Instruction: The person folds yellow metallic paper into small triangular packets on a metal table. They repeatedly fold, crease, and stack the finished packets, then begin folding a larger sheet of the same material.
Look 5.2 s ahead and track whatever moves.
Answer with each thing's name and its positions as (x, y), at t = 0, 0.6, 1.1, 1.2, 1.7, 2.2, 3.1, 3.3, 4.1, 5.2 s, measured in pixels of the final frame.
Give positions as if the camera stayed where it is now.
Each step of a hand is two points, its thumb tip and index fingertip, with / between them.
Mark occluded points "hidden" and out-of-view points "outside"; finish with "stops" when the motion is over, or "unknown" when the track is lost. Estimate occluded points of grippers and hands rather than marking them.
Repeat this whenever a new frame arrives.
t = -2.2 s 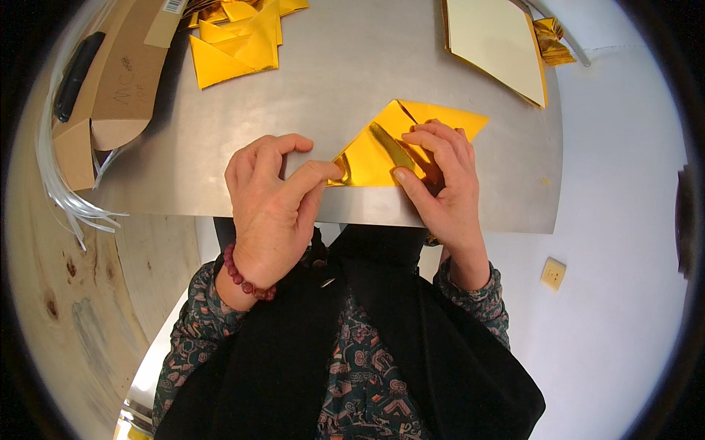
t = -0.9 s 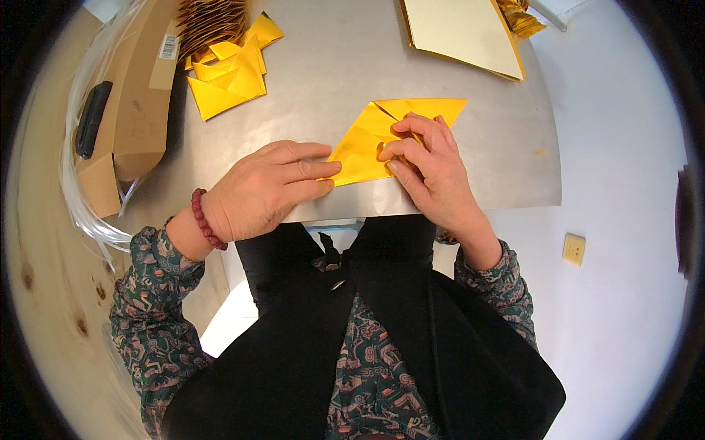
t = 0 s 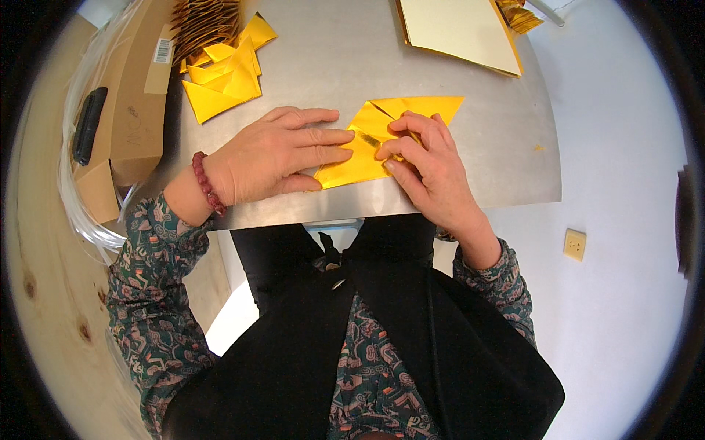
folded gold foil paper sheet: (374, 143) (378, 140) (379, 141) (380, 142) (379, 141) (378, 141) (379, 141) (377, 140) (367, 158) (365, 163)
left hand: (315, 182)/(345, 157) (315, 184)/(345, 152) (310, 183)/(344, 153) (311, 183)/(343, 154) (314, 178)/(345, 152) (313, 171)/(350, 153) (311, 163)/(342, 153) (313, 160)/(340, 149) (315, 206)/(328, 164) (316, 157)/(324, 133)
right hand: (391, 164)/(389, 155) (373, 205)/(362, 182) (374, 216)/(361, 180) (392, 211)/(381, 175) (415, 204)/(394, 175) (372, 204)/(337, 189) (414, 183)/(389, 158) (460, 104)/(456, 62) (410, 195)/(405, 136) (407, 156)/(397, 130)

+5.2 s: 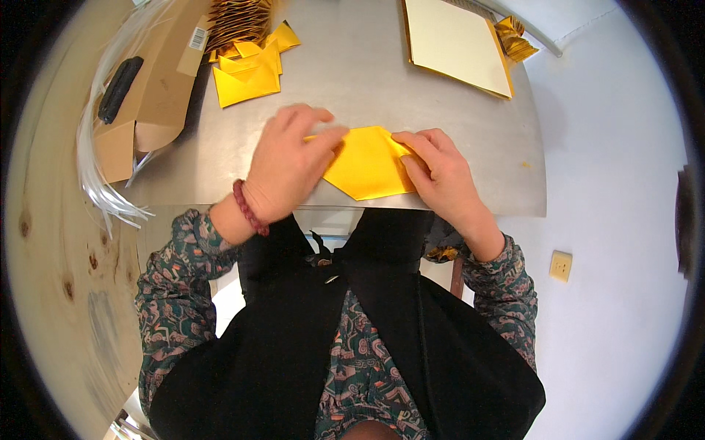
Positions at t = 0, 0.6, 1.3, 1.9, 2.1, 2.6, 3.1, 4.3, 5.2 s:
folded gold foil paper sheet: (369, 163) (354, 163) (359, 165) (352, 181) (350, 199) (346, 207) (346, 207) (356, 210) (363, 214)
left hand: (325, 154)/(336, 132) (312, 173)/(315, 146) (301, 152)/(299, 140) (309, 125)/(323, 119) (318, 131)/(330, 116) (319, 133)/(323, 129) (320, 144)/(324, 127) (340, 164)/(337, 156) (296, 126)/(323, 160)
right hand: (406, 161)/(399, 137) (362, 167)/(354, 138) (371, 154)/(367, 123) (368, 164)/(365, 150) (356, 168)/(358, 157) (348, 173)/(352, 163) (352, 171)/(354, 165) (351, 167)/(353, 174) (350, 174)/(350, 179)

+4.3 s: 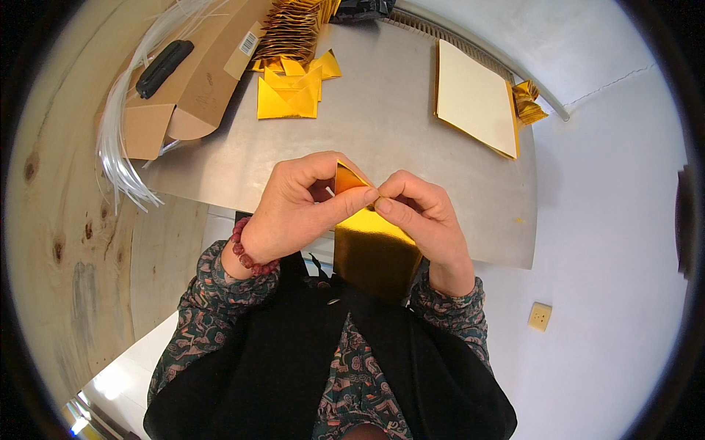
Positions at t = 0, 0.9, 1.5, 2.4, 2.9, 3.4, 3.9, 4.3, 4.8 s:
folded gold foil paper sheet: (372, 240) (376, 244) (394, 211) (388, 196) (392, 184) (394, 199) stops
left hand: (366, 197)/(363, 190) (335, 155)/(349, 190) (354, 196)/(361, 181) (345, 193)/(351, 177) (345, 201)/(356, 181) (349, 223)/(365, 199) (359, 241)/(375, 212) (367, 248)/(379, 214) (369, 256)/(382, 218)
right hand: (376, 202)/(374, 208) (371, 207)/(369, 212) (395, 176)/(393, 157) (410, 241)/(405, 211) (424, 204)/(420, 192) (425, 227)/(416, 214) (418, 180)/(412, 163) (410, 176)/(411, 154) (411, 176)/(416, 156)

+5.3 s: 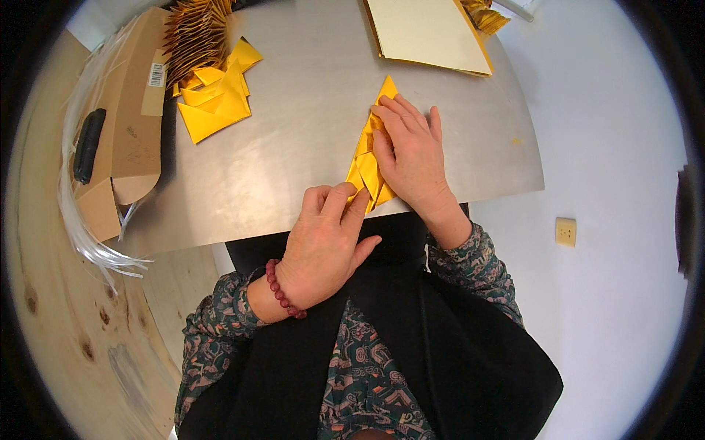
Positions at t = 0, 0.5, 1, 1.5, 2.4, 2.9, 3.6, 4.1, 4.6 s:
folded gold foil paper sheet: (368, 159) (367, 161) (367, 162) (366, 163) (377, 155) (379, 162) stops
left hand: (367, 240)/(366, 196) (339, 151)/(350, 135) (356, 148)/(362, 131) (357, 153)/(364, 131) (358, 157)/(376, 129) stops

